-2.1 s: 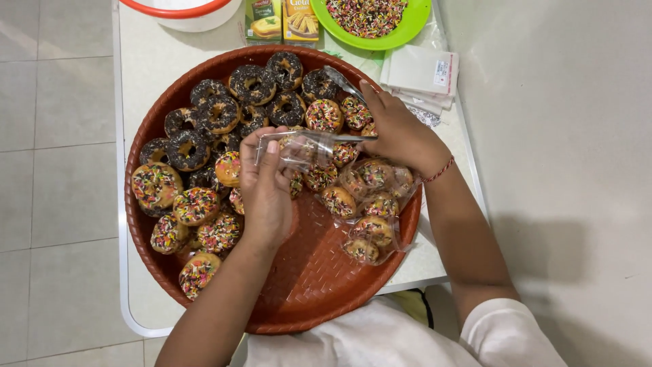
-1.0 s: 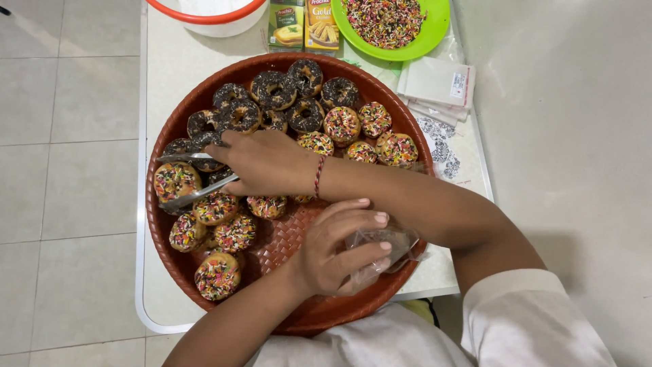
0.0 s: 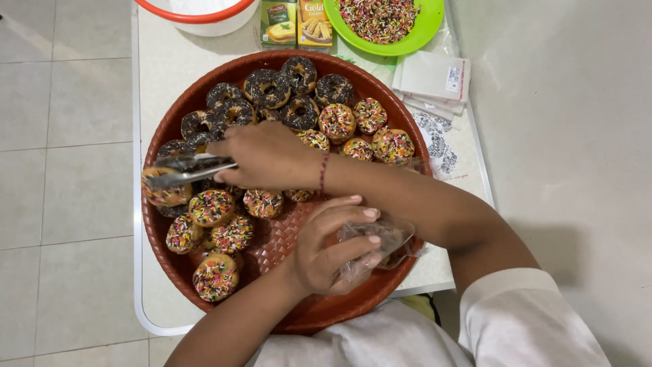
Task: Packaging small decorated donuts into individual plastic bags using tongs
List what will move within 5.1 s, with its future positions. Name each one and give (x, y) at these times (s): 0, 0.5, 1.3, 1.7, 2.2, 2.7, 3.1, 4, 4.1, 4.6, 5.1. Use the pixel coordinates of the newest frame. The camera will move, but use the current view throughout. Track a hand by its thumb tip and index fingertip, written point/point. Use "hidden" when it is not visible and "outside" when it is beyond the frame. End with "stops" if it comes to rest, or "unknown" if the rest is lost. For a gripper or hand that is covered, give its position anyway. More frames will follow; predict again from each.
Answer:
metal tongs: (188, 169) (250, 122) (360, 127) (360, 127) (371, 126) (371, 130) (372, 130) (373, 144) (373, 145) (384, 152) (375, 158)
small clear plastic bag: (375, 247) (358, 237) (264, 145) (265, 140) (284, 131) (297, 120) (301, 123) (300, 130) (302, 130) (310, 138) (316, 146)
rainbow sprinkle donut: (166, 186) (211, 140) (315, 133) (312, 126) (317, 116) (315, 115) (318, 118) (308, 129) (311, 129) (319, 139) (305, 147)
left hand: (377, 263)/(381, 242) (359, 241)/(355, 221) (249, 147)/(234, 132) (263, 144)/(226, 113) (288, 148)/(248, 109) (275, 139)/(248, 114) (288, 141)/(274, 122) (296, 142)/(278, 128) (299, 143)/(280, 128) (306, 146)/(293, 131) (322, 157)/(309, 137)
right hand: (217, 174)/(214, 153) (278, 132)/(273, 110) (387, 149)/(384, 132) (384, 150)/(382, 130) (385, 151)/(386, 126) (381, 156)/(385, 127) (382, 156)/(381, 130) (390, 164)/(384, 139) (392, 165)/(386, 140) (399, 167)/(396, 140) (391, 175)/(382, 148)

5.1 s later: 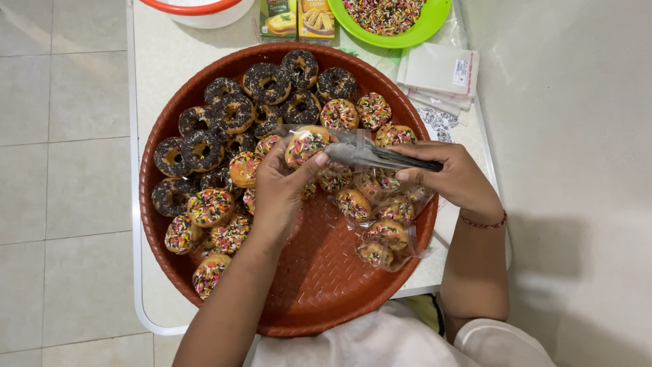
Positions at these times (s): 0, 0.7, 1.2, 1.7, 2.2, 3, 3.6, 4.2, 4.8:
metal tongs: (379, 157) (387, 149) (413, 114) (405, 115) (404, 114) (411, 102) (412, 93) (398, 94) (412, 116)
small clear plastic bag: (318, 146) (320, 145) (370, 187) (377, 232) (370, 230) (365, 224) (363, 230) stops
rainbow sprinkle donut: (307, 147) (307, 144) (356, 186) (364, 230) stops
left hand: (325, 157)/(310, 136) (304, 154)/(297, 131) (348, 200)/(324, 137) (350, 240)/(354, 217) (339, 237)/(340, 212) (365, 227)/(362, 219) (391, 279)/(385, 285) (358, 233)/(349, 243) (364, 234)/(354, 244)
right hand: (396, 175)/(387, 146) (405, 168)/(396, 142) (419, 144)/(430, 112) (414, 144)/(422, 114) (409, 145)/(431, 114) (417, 127)/(434, 104) (418, 121)/(424, 113) (414, 119)/(424, 111) (422, 137)/(433, 113)

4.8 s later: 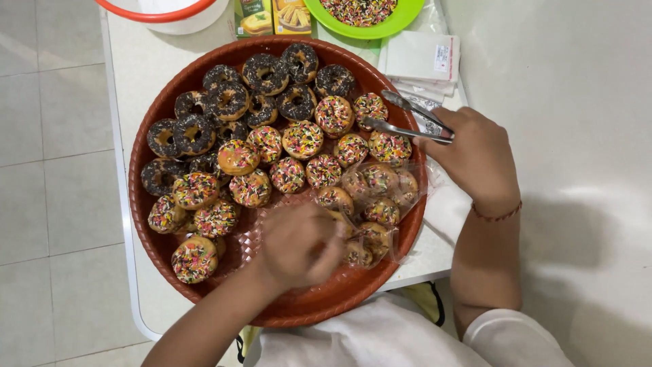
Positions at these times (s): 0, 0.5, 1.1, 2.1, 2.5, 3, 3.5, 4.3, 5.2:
metal tongs: (410, 118) (382, 108) (317, 104) (389, 140) (400, 98) (227, 134) (251, 105) (375, 74) (399, 128)
rainbow sprinkle donut: (370, 109) (371, 109) (289, 103) (269, 110) stops
rainbow sprinkle donut: (389, 146) (389, 146) (389, 146) (392, 144) (385, 107) (214, 126) (214, 123) (209, 130) (209, 130)
rainbow sprinkle donut: (350, 149) (350, 149) (350, 149) (350, 149) (350, 149) (350, 149) (350, 149) (350, 149) (355, 131)
left hand: (341, 230)/(331, 239) (334, 173)/(326, 182) (346, 189)/(333, 205) (337, 189)/(328, 203) (341, 202)/(327, 219) (354, 226)/(337, 235) (347, 222)/(331, 231) (340, 216)/(329, 226) (356, 252)/(340, 260)
right hand: (417, 141)/(431, 117) (397, 118)/(420, 109) (336, 121)/(343, 95) (408, 137)/(429, 128) (417, 102)/(432, 81) (241, 108)/(237, 81) (276, 108)/(287, 73) (388, 92)/(396, 64) (411, 140)/(428, 126)

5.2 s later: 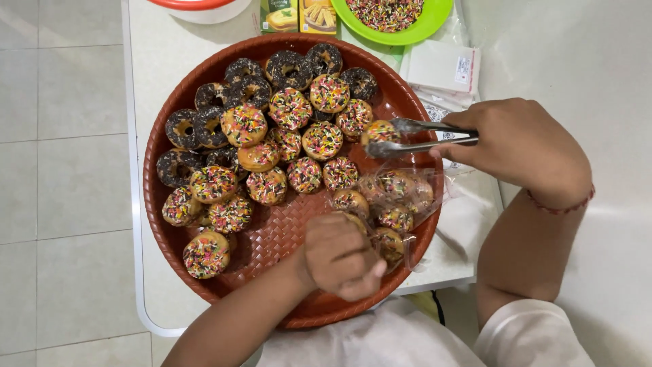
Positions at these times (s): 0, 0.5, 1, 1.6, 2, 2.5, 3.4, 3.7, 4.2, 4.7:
metal tongs: (423, 137) (330, 143) (222, 142) (383, 133) (349, 174) (381, 146) (372, 151) (364, 142) (366, 123) (388, 127)
rainbow sprinkle donut: (380, 137) (296, 144) (190, 146) stops
rainbow sprinkle donut: (340, 173) (340, 173) (340, 173) (340, 173) (342, 173) (349, 152) (341, 158) (338, 155) (333, 142) (341, 139)
left hand: (382, 259)/(364, 266) (384, 256)/(370, 260) (382, 255)/(363, 262) (379, 270)/(364, 270) (377, 260)/(364, 261) (378, 257)/(365, 260) (380, 250)/(363, 256) (383, 248)/(366, 254) (383, 247)/(364, 254) (375, 241)/(360, 249)
right hand: (436, 150)/(451, 137) (353, 166)/(350, 126) (244, 160)/(240, 116) (396, 145)/(401, 114) (361, 184)/(391, 172) (400, 151)/(404, 137) (394, 156)/(384, 138) (380, 141)/(391, 138) (378, 102)/(422, 117) (406, 103)/(443, 131)

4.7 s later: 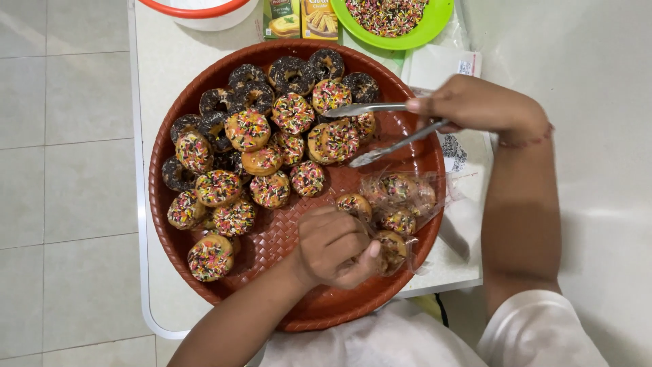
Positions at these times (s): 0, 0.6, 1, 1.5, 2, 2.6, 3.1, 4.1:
metal tongs: (389, 129) (495, 187) (487, 193) (456, 180) (399, 265) (328, 278) (295, 223) (295, 223)
small clear plastic bag: hidden hidden hidden (458, 272) (458, 272) (458, 272) (445, 262) (370, 211)
left hand: (376, 241)/(361, 249) (352, 237)/(351, 236) (337, 212)/(344, 225) (391, 251)/(385, 271) (276, 189)/(279, 208) (365, 209)/(347, 219) (411, 287)/(388, 287) (375, 230)/(388, 191)
right hand: (407, 106)/(444, 133) (470, 248)/(468, 206) (448, 244)/(458, 213) (437, 233)/(453, 205) (415, 309)/(431, 275) (328, 305)/(349, 260) (445, 267)/(461, 259) (403, 201)/(399, 187)

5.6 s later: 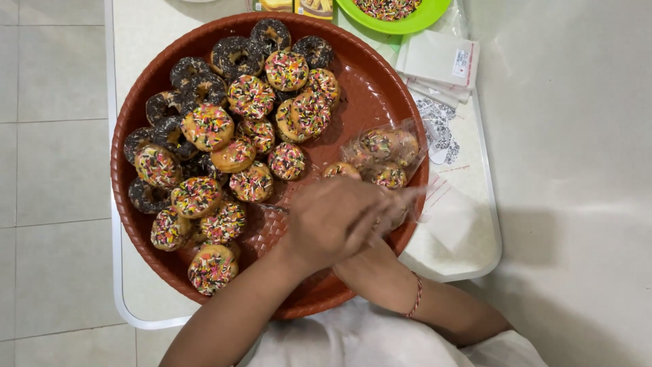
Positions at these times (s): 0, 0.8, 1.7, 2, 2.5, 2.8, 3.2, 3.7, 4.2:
metal tongs: (273, 211) (391, 153) (373, 113) (380, 110) (402, 111) stops
small clear plastic bag: (397, 207) (274, 191) (270, 152) (278, 151) (302, 148) (291, 126) (302, 121) (301, 121) (294, 120)
rainbow sprinkle donut: (309, 113) (309, 113) (309, 113) (315, 111) (327, 112) stops
left hand: (382, 205)/(384, 199) (269, 193)/(260, 190) (270, 166)/(274, 133) (278, 168)/(285, 135) (305, 161)/(306, 137) (299, 145)/(295, 94) (303, 138)/(305, 126) (312, 124)/(302, 128) (309, 112)/(284, 125)
right hand: (335, 250)/(329, 250) (406, 187)/(402, 132) (396, 127)/(386, 88) (401, 120)/(389, 84) (424, 129)/(415, 84) (424, 127)/(417, 82) (423, 128)/(413, 84) stops

